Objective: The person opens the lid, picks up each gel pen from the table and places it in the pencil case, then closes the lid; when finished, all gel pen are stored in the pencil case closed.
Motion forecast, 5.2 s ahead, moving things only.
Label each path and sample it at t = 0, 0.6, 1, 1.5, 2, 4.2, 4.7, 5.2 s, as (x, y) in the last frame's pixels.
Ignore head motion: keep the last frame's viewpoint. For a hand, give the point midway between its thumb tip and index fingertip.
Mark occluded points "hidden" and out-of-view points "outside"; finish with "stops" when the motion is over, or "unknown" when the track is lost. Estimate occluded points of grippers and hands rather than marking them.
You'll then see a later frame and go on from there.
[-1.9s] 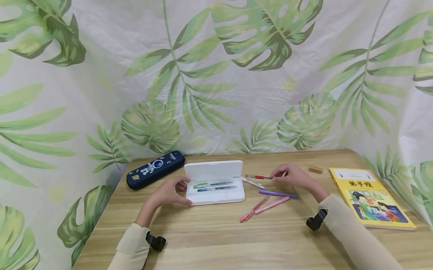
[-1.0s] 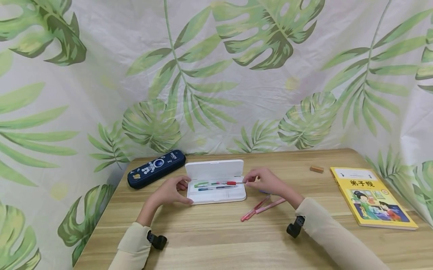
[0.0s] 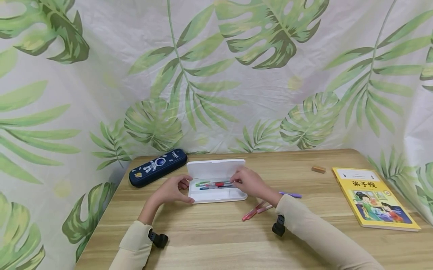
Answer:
light pink gel pen: (269, 207) (269, 207) (269, 207) (269, 207) (269, 207) (269, 207) (279, 206) (281, 206)
right hand: (224, 182) (221, 182) (219, 182) (218, 183) (218, 183) (264, 204) stops

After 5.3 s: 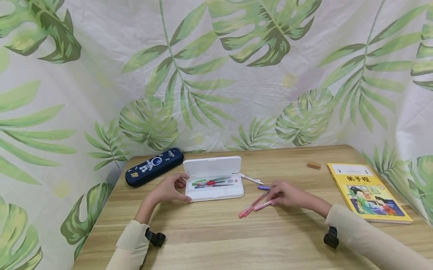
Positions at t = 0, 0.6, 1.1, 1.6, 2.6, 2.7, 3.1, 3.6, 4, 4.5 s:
light pink gel pen: (271, 202) (263, 196) (249, 189) (231, 180) (215, 177) (215, 177) stops
right hand: (261, 202) (254, 195) (241, 189) (225, 180) (209, 177) (209, 177) stops

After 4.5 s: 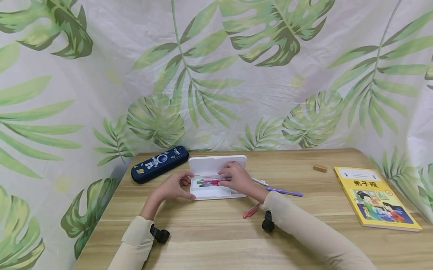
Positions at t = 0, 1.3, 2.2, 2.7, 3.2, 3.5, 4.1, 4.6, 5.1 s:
coral pink gel pen: (256, 207) (256, 207) (257, 207) (258, 207) (256, 208) (254, 207) (249, 198) (240, 187) (228, 181)
right hand: (211, 178) (243, 195) (250, 204) (250, 204) (249, 205) (247, 204) (243, 196) (235, 186) (224, 181)

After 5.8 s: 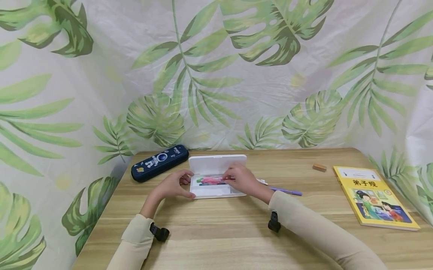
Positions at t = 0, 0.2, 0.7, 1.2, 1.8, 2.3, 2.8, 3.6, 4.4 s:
right hand: (216, 179) (215, 180) (214, 180) (214, 180) (214, 179) (219, 179) (235, 177) (258, 182) (269, 188)

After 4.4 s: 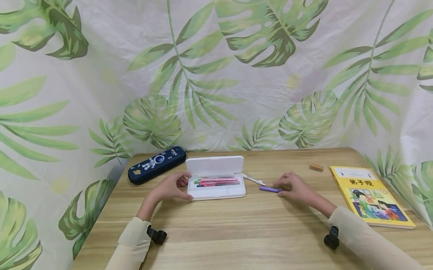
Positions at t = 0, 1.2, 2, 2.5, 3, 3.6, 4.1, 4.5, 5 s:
purple gel pen: (279, 191) (279, 192) (273, 183) (257, 178) (238, 175) (222, 175) (218, 179) stops
right hand: (267, 189) (267, 189) (263, 182) (247, 178) (228, 175) (213, 175) (210, 179) stops

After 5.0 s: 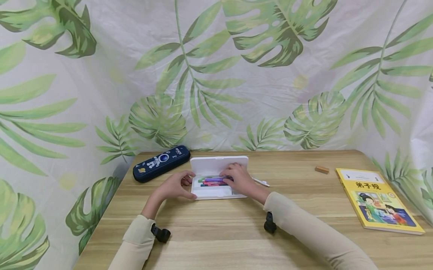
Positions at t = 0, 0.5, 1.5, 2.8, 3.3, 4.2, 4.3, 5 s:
white gel pen: (258, 181) (258, 181) (258, 181) (255, 178) (256, 178) (265, 180) (267, 181) (261, 181)
right hand: (214, 177) (216, 178) (245, 175) (243, 177) (246, 177) (258, 179) (260, 180) (254, 181)

